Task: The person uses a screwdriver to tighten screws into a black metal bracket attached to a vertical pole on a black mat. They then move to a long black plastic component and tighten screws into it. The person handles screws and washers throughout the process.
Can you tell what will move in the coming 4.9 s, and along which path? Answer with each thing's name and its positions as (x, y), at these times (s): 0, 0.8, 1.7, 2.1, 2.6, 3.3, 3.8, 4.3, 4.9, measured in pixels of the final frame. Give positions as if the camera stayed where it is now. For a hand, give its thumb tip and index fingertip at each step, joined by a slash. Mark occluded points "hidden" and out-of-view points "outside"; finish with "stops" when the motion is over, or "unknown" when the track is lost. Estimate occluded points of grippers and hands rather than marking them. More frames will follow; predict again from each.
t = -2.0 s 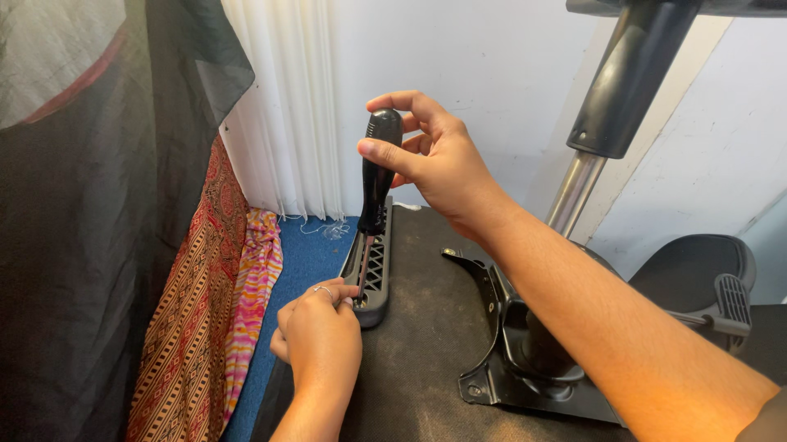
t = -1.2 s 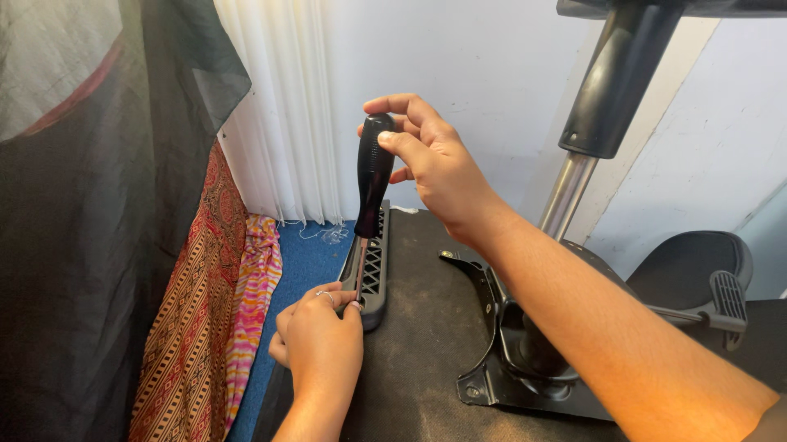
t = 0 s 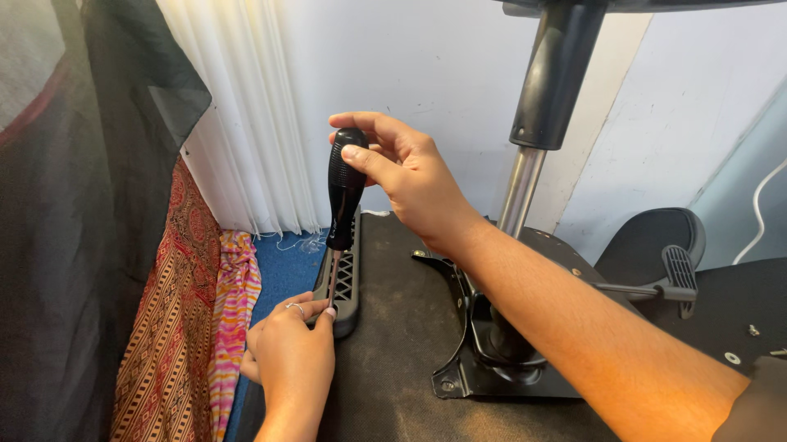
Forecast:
right hand: (346, 151)/(331, 125) (348, 151)/(330, 128) (329, 155)/(334, 135) (358, 143)/(338, 128) (352, 146)/(343, 120) (363, 150)/(345, 129) (366, 146)/(348, 128) (342, 157)/(341, 133) (335, 162)/(344, 133)

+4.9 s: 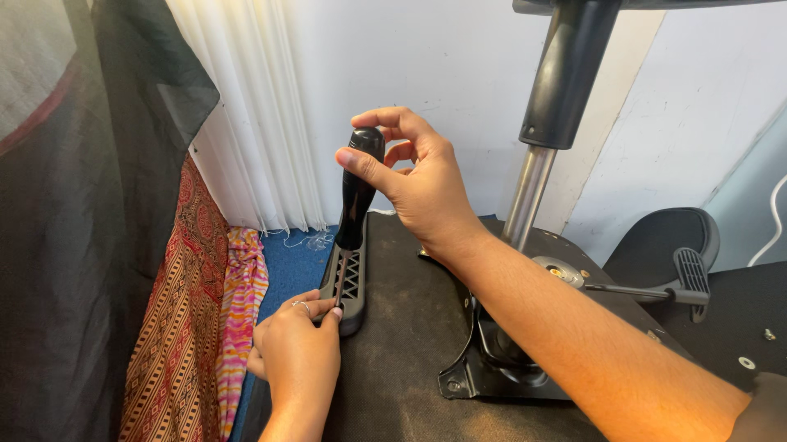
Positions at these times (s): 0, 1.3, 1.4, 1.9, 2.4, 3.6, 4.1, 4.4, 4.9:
right hand: (342, 158)/(351, 128) (352, 153)/(347, 120) (368, 148)/(352, 112) (358, 151)/(354, 119) (344, 162)/(352, 122) (342, 157)/(341, 124) (335, 164)/(335, 132) (361, 151)/(343, 122) (351, 153)/(328, 118)

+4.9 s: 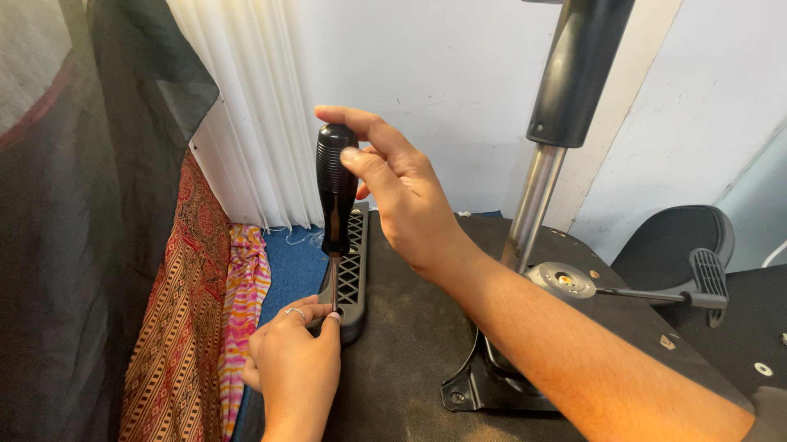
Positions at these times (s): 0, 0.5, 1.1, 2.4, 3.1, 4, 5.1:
left hand: (333, 319)/(329, 316) (318, 319)/(327, 312) (318, 320)/(329, 312) (330, 321)/(330, 315) (323, 321)/(331, 314) (329, 318)/(333, 313) (335, 305)/(342, 296)
right hand: (346, 158)/(321, 120) (333, 160)/(327, 121) (328, 174)/(324, 127) (349, 159)/(343, 129) (351, 162)/(342, 131) (342, 165)/(329, 130) (330, 165)/(312, 132)

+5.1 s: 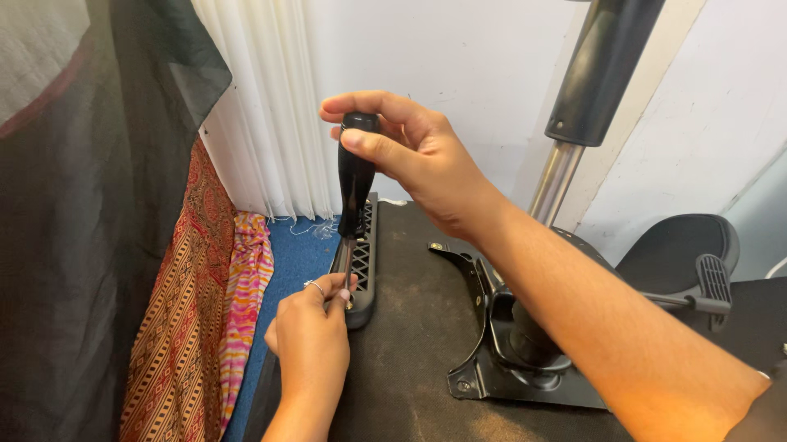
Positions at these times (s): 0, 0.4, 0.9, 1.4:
right hand: (349, 145)/(332, 112) (341, 146)/(341, 109) (339, 135)/(354, 116) (344, 143)/(337, 111)

